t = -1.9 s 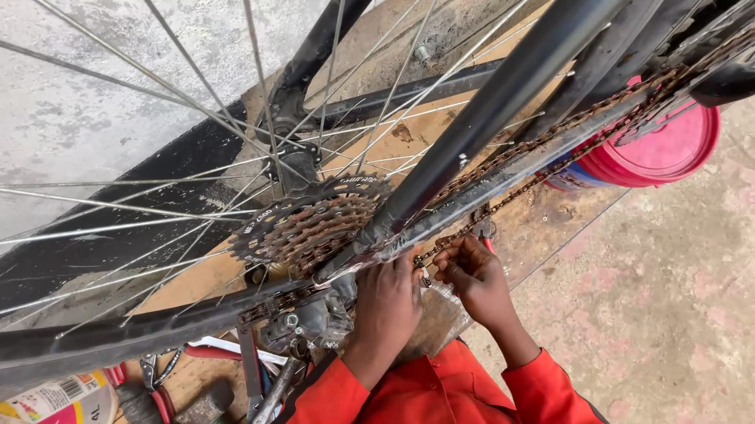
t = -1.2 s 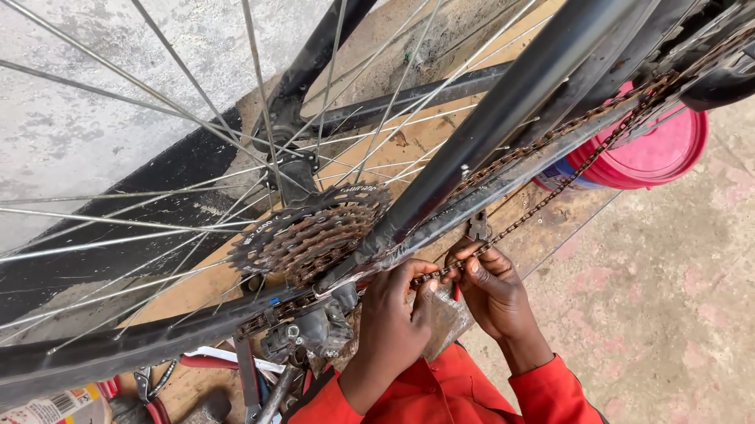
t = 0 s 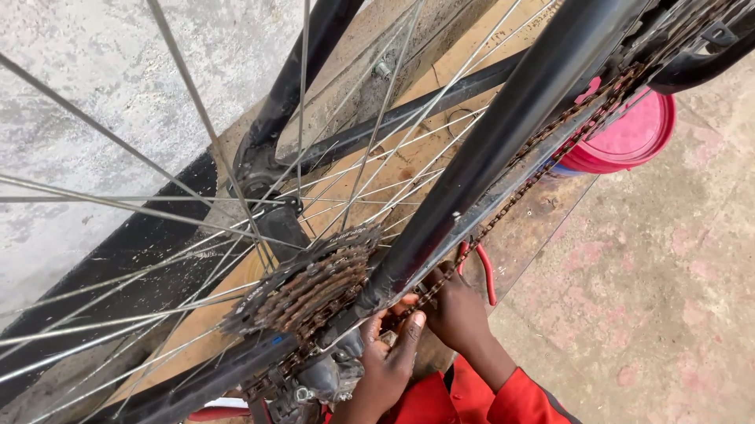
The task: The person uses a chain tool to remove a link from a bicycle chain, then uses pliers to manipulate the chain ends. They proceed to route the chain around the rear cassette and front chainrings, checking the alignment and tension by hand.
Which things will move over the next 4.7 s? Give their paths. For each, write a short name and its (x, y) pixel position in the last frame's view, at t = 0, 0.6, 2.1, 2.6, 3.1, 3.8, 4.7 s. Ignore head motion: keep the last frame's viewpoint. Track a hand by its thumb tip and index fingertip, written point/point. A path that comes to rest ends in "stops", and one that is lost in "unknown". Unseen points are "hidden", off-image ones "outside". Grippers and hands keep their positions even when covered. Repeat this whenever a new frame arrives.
rusty bicycle chain: (501, 214) (482, 236) (498, 232) (501, 238) (498, 236) (513, 243) (511, 230)
metal chain tool: hidden hidden (428, 302) (429, 301) (426, 301) (431, 298) (437, 289)
left hand: (418, 322)/(408, 299) (417, 322)/(392, 284) (423, 329)/(423, 319) (422, 332)/(427, 317) (426, 335)/(428, 312) (428, 334)/(433, 318) (439, 313)/(447, 302)
right hand: (428, 300)/(425, 279) (425, 309)/(421, 294) (440, 322)/(427, 286) (443, 327)/(434, 289) (446, 323)/(442, 302) (450, 327)/(456, 314) (466, 320)/(473, 296)

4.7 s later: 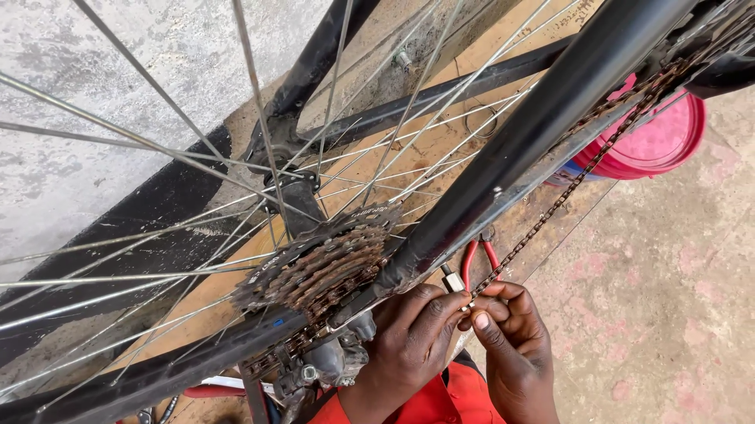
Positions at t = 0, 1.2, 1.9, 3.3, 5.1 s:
rusty bicycle chain: (537, 227) (508, 242) (516, 246) (512, 234) (528, 239)
metal chain tool: (453, 283) (455, 291) (452, 301) (451, 286) (465, 298)
red-handled pliers: (480, 253) (480, 253) (480, 253) (478, 251) (554, 343)
left hand: (457, 306)/(466, 296) (450, 297)/(464, 279) (444, 301)/(461, 318) (435, 269)/(436, 258) (452, 280)/(455, 287)
right hand: (480, 317)/(488, 293) (470, 297)/(481, 285) (459, 313)/(460, 294) (473, 298)/(487, 266) (608, 312)/(637, 255)

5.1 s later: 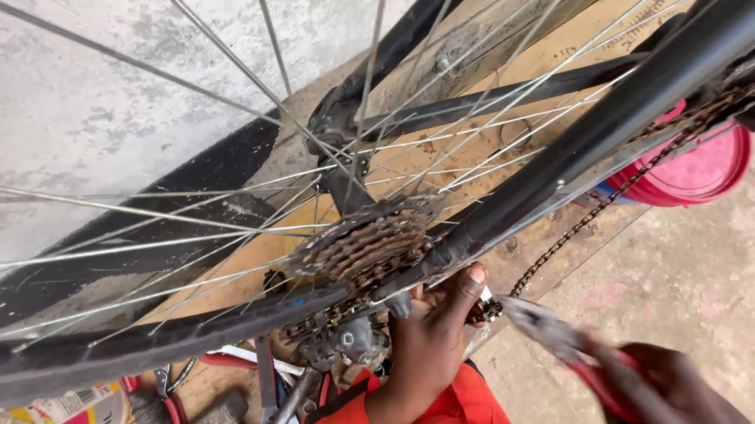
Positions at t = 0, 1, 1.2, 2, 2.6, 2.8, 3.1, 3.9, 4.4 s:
rusty bicycle chain: (554, 247) (560, 226) (548, 226) (570, 215) (594, 217) (599, 216) (586, 216) (590, 204) (587, 209)
metal chain tool: (485, 297) (466, 283) (463, 285) (468, 289) stops
red-handled pliers: (572, 347) (484, 284) (491, 284) stops
left hand: (475, 277)/(474, 286) (476, 302)/(469, 298) (474, 300)/(461, 301) (481, 308)/(465, 289) (485, 323)/(476, 300) (486, 324)/(467, 325) (485, 318)/(468, 322) (468, 310)/(495, 297) (479, 307)/(500, 297)
right hand: (627, 328)/(665, 276) (481, 291)/(472, 267) (523, 283)/(513, 284) (426, 285)/(438, 244) (469, 272)/(443, 259) (460, 271)/(443, 263) (447, 274)/(443, 253) (473, 264)/(466, 275) (473, 278)/(469, 293)

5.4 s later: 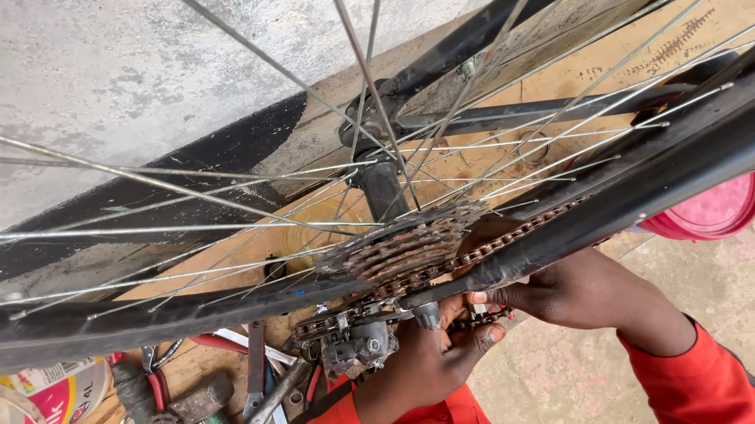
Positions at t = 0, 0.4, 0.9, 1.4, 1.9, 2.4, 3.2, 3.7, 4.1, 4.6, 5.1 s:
rusty bicycle chain: (513, 236) (512, 235) (506, 240) (507, 241) (510, 243) (512, 245) (517, 238) (523, 242) (514, 297) (520, 309) (517, 317)
metal chain tool: (479, 309) (475, 308) (477, 308) (472, 302) (468, 309) hidden hidden hidden (461, 311) (466, 323) (458, 330)
left hand: (496, 334)/(494, 298) (493, 330)/(490, 296) (484, 333)/(496, 310) (478, 320)/(492, 293) (466, 317)/(471, 296) (483, 315)/(469, 286) (475, 322)/(476, 296) (476, 325)/(483, 304) (493, 327)/(493, 308) (498, 347)/(487, 323) (489, 354)/(476, 340)
right hand: (486, 295)/(461, 269) (485, 296)/(461, 275) (482, 285)/(465, 268) (509, 295)/(481, 279) (460, 290)/(460, 275) (457, 277)/(473, 286) (462, 280)/(461, 287) (482, 295)/(464, 277) (520, 285)/(496, 264) (475, 313)/(472, 320) (452, 314)/(450, 312)

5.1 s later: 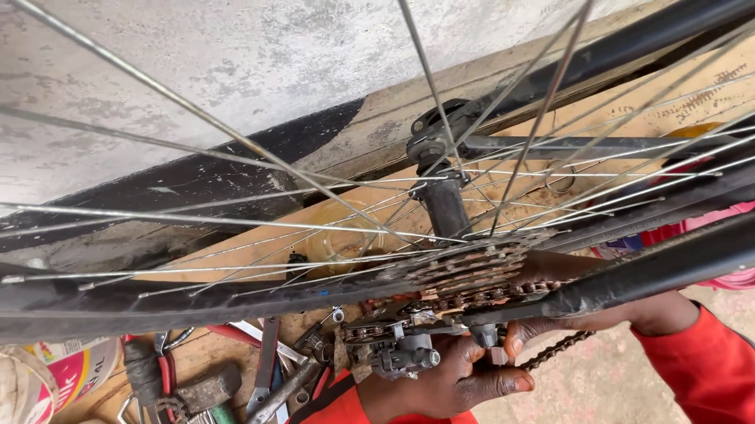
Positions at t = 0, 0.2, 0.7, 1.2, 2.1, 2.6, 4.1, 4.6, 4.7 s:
rusty bicycle chain: (557, 346) (534, 283) (546, 321) (627, 341) (610, 317) (594, 305) (555, 348) (550, 363) (551, 359)
metal chain tool: (499, 352) (498, 343) (497, 324) (512, 345) (507, 342) (491, 330) (516, 353) (519, 364) (521, 364)
left hand: (526, 379)/(512, 364) (519, 348)/(524, 322) (516, 364)/(526, 329) (562, 393)/(548, 365) (538, 350)/(525, 337) (528, 343)/(497, 333) (531, 385)/(528, 375) (537, 392)/(524, 391) (541, 395)/(516, 393)
right hand: (505, 337)/(493, 333) (507, 320)/(498, 307) (620, 339)/(595, 360) (521, 323)/(485, 323) (500, 310)/(491, 306) (497, 295)/(492, 276) (523, 336)/(518, 342) (517, 339)/(508, 362) (518, 338)/(510, 361)

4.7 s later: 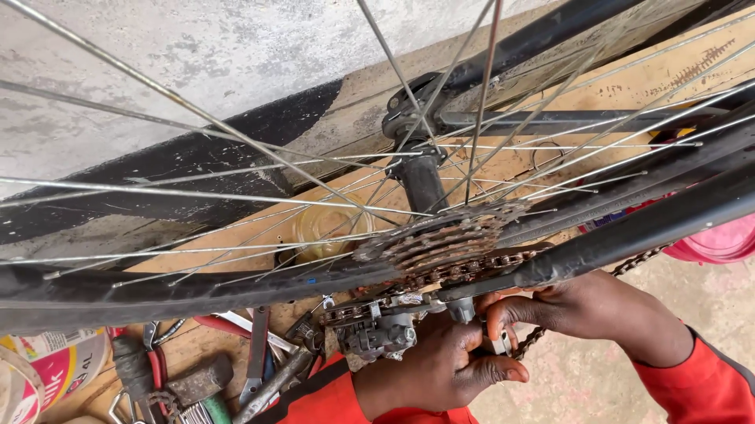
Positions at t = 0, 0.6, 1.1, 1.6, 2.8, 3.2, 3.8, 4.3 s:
rusty bicycle chain: (532, 337) (523, 337) (606, 283) (609, 313) (581, 302) (582, 303) (583, 308) (585, 309)
metal chain tool: (500, 343) (493, 334) (471, 320) (476, 328) (490, 330) (493, 334) (492, 333) (497, 338)
left hand: (521, 373)/(498, 373) (515, 366)/(515, 348) (466, 313)/(486, 312) (448, 330)/(442, 310) (495, 311)/(493, 324) (498, 313)/(496, 311) (504, 311)/(478, 338) (501, 325)/(475, 332)
right hand: (495, 316)/(488, 340) (491, 311)/(478, 321) (496, 339)/(483, 316) (472, 361)/(498, 355) (478, 346)/(471, 346) (476, 349)/(471, 358) (475, 352)/(483, 375) (470, 350)/(490, 356)

